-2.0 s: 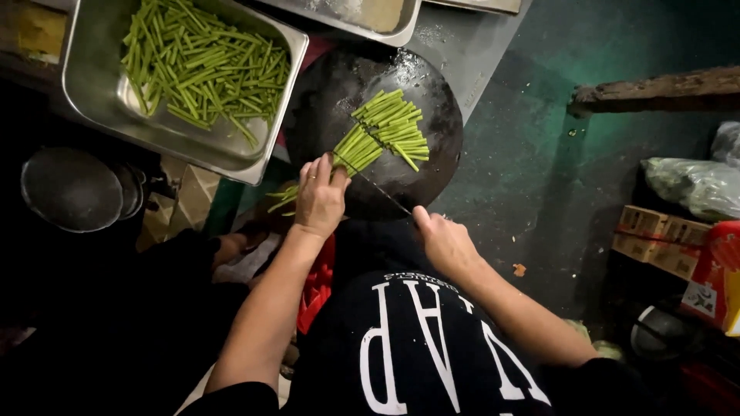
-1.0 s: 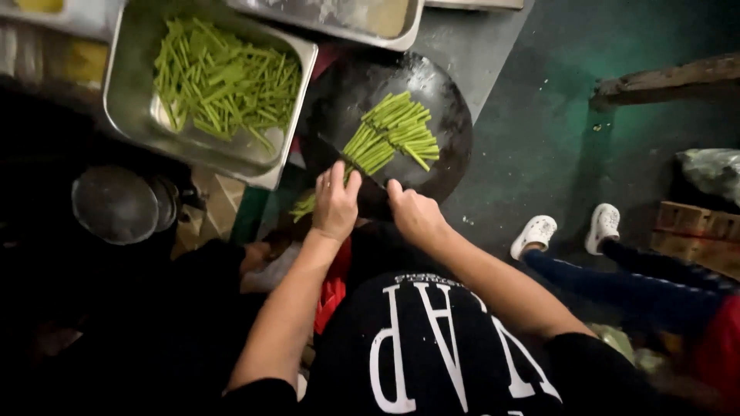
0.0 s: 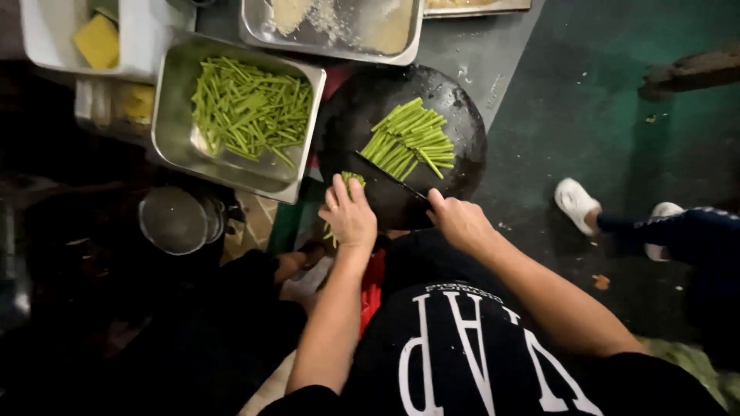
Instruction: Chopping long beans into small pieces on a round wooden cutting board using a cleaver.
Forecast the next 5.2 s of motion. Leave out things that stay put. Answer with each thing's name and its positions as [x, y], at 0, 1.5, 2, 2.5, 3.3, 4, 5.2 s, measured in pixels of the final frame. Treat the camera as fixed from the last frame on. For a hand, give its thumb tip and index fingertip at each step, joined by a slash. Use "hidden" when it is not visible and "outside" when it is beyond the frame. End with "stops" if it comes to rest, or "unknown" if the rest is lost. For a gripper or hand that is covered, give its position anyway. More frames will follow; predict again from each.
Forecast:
black cleaver: [395, 179] [411, 183] [487, 156] [452, 99] [392, 166] [404, 173] [394, 172]
steel pan of cut beans: [237, 116] [237, 116] [231, 121] [251, 240] [343, 251] [334, 241] [334, 247]
bunch of long beans: [343, 202] [279, 238] [263, 206] [275, 316] [348, 305] [337, 291] [339, 300]
pile of chopped bean pieces: [409, 139] [409, 139] [409, 139] [409, 139] [371, 181] [379, 203] [355, 197]
left hand: [357, 192]/[350, 181] [256, 205]/[259, 210] [239, 163]/[225, 170] [255, 284]/[232, 277] [339, 273]/[315, 273] [329, 263]/[314, 255] [324, 270]/[302, 265]
right hand: [429, 215]/[436, 206] [445, 226]/[454, 214] [496, 199]/[505, 187] [491, 141]/[500, 134] [441, 192]/[446, 184] [450, 202]/[456, 187] [438, 205]/[439, 189]

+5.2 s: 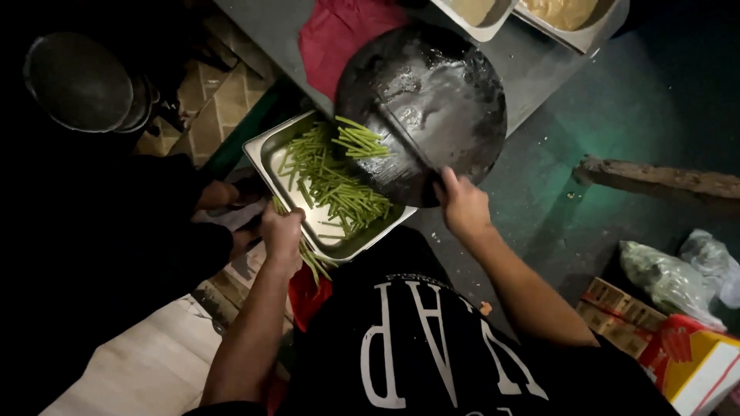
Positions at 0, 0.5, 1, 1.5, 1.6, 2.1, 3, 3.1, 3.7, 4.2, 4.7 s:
black cleaver: [407, 140] [348, 189] [413, 169] [448, 157] [456, 163] [442, 170] [482, 142] [480, 132] [484, 118] [472, 107] [432, 124]
steel pan of cut beans: [326, 187] [305, 190] [226, 185] [269, 2] outside outside stops
bunch of long beans: [303, 245] [286, 254] [199, 283] [259, 122] [263, 103] [228, 120] [407, 111] stops
left hand: [303, 208]/[272, 195] [281, 216]/[249, 207] [197, 245]/[179, 226] [238, 73]/[216, 68] [244, 51]/[224, 49] [232, 53]/[198, 41] [422, 148]/[435, 74] [415, 148]/[429, 78] [415, 142]/[424, 87] [410, 139]/[416, 77] [404, 142]/[405, 93]
right hand: [435, 189]/[443, 174] [392, 221]/[395, 213] [439, 218]/[442, 202] [457, 217]/[466, 206] [458, 226]/[468, 218] [447, 228]/[457, 214] [476, 197]/[485, 188] [477, 186]/[485, 178] [474, 175]/[485, 164] [471, 165]/[482, 153] [447, 184]/[459, 168]

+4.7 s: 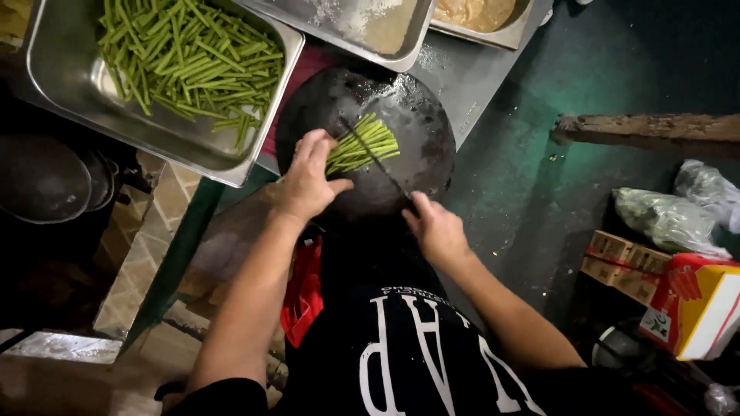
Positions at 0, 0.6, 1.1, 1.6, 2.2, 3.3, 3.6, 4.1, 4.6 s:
black cleaver: [377, 159] [362, 160] [346, 139] [366, 167] [380, 180] [392, 175] [349, 154] [396, 167] [420, 166]
bunch of long beans: [353, 148] [352, 145] [344, 138] [322, 164] [318, 177] [328, 181] [328, 181] [332, 174] [370, 147]
handful of chopped bean pieces: hidden hidden [367, 130] [367, 130] [367, 130] [373, 116] [291, 79] hidden hidden
left hand: [351, 188]/[337, 145] [357, 171]/[341, 151] [353, 167]/[341, 150] [352, 164]/[349, 163] [357, 169]/[354, 173] [387, 139]/[374, 97] [314, 100]/[288, 62] [343, 207]/[326, 159] [381, 167]/[371, 135]
right hand: [405, 215]/[414, 197] [393, 215]/[399, 207] [373, 194]/[379, 184] [391, 234]/[399, 202] [415, 231]/[413, 213] [399, 217]/[409, 198] [365, 207]/[377, 203] [409, 226]/[423, 219] [433, 221]/[444, 216]

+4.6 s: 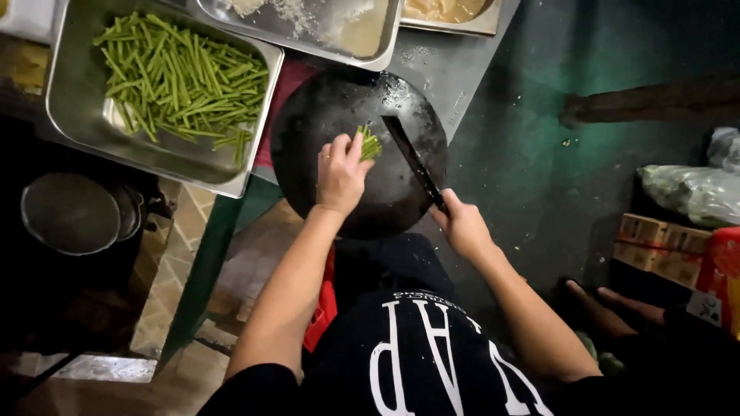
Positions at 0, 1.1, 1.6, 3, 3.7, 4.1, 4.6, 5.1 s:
black cleaver: [412, 159] [356, 164] [375, 176] [343, 179] [427, 181] [423, 197] [415, 203] [392, 206]
bunch of long beans: [363, 147] [355, 145] [349, 157] [341, 154] [358, 143] stops
left hand: [372, 164]/[357, 133] [347, 163]/[346, 165] [331, 194]/[324, 178] [331, 179]/[331, 184] [326, 156]/[325, 156] [325, 166]/[320, 166] [340, 176]/[341, 169] [344, 180]/[339, 168]
right hand: [431, 212]/[441, 207] [388, 207]/[395, 198] [408, 219]/[418, 210] [380, 209]/[385, 205] [447, 235]/[459, 226] [448, 248]/[457, 241] [436, 255]/[448, 246] [418, 258]/[422, 251]

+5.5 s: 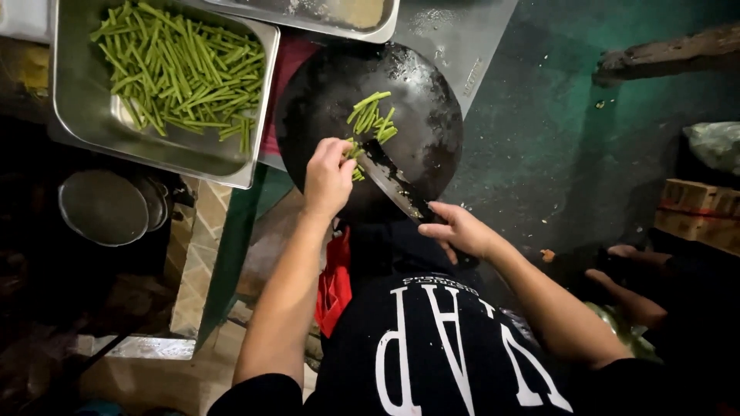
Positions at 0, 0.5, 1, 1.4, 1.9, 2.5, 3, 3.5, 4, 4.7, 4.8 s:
black cleaver: [393, 183] [397, 175] [324, 128] [334, 81] [454, 169] [448, 167] [454, 169] [447, 181] [452, 179] stops
left hand: [355, 160]/[352, 149] [353, 152]/[353, 144] [251, 118]/[249, 113] [266, 122]/[268, 114] [368, 116]/[371, 95] [357, 98]/[358, 80] [381, 113]/[378, 116] [390, 171]/[382, 147] [385, 157]/[378, 159] [358, 100]/[360, 87] [356, 86]/[357, 77]
right hand: [423, 232]/[426, 222] [429, 220]/[431, 200] [375, 186]/[392, 175] [384, 151]/[405, 133] [471, 226]/[481, 221] [464, 222]/[479, 225] [472, 222]/[483, 220] [470, 238]/[475, 222] [472, 236]/[477, 230] [475, 237]/[483, 234] [474, 236]/[483, 234]

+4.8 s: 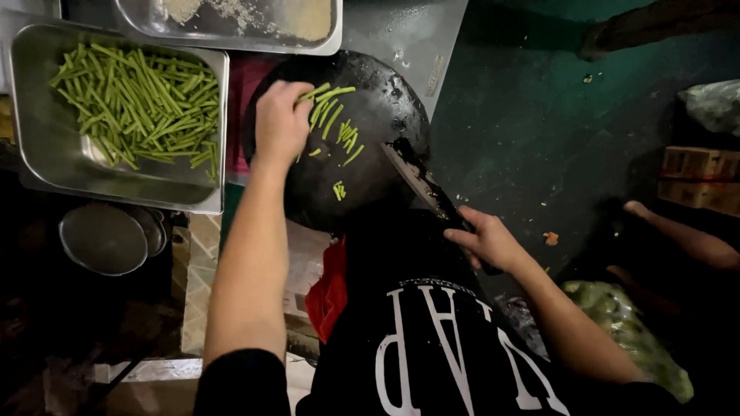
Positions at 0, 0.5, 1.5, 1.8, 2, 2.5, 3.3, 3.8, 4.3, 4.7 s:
black cleaver: [421, 180] [421, 181] [417, 178] [420, 180] [421, 183] [417, 189] [344, 208] [360, 216] [409, 200] [421, 196]
left hand: [310, 100]/[311, 91] [332, 106]/[322, 82] [308, 120]/[306, 126] [311, 125]/[306, 123] [305, 129]/[301, 125] [297, 184]/[292, 185] [305, 194]/[299, 202] [286, 182]/[284, 183] [315, 178]/[316, 182] [300, 121]/[306, 120]
right hand: [448, 237]/[457, 233] [447, 234]/[452, 224] [442, 233]/[452, 233] [444, 235]/[453, 232] [445, 235]/[454, 228] [443, 240]/[457, 233] [387, 244]/[392, 235] [419, 246]/[416, 239] [446, 244]/[456, 235] [455, 243]/[464, 232]

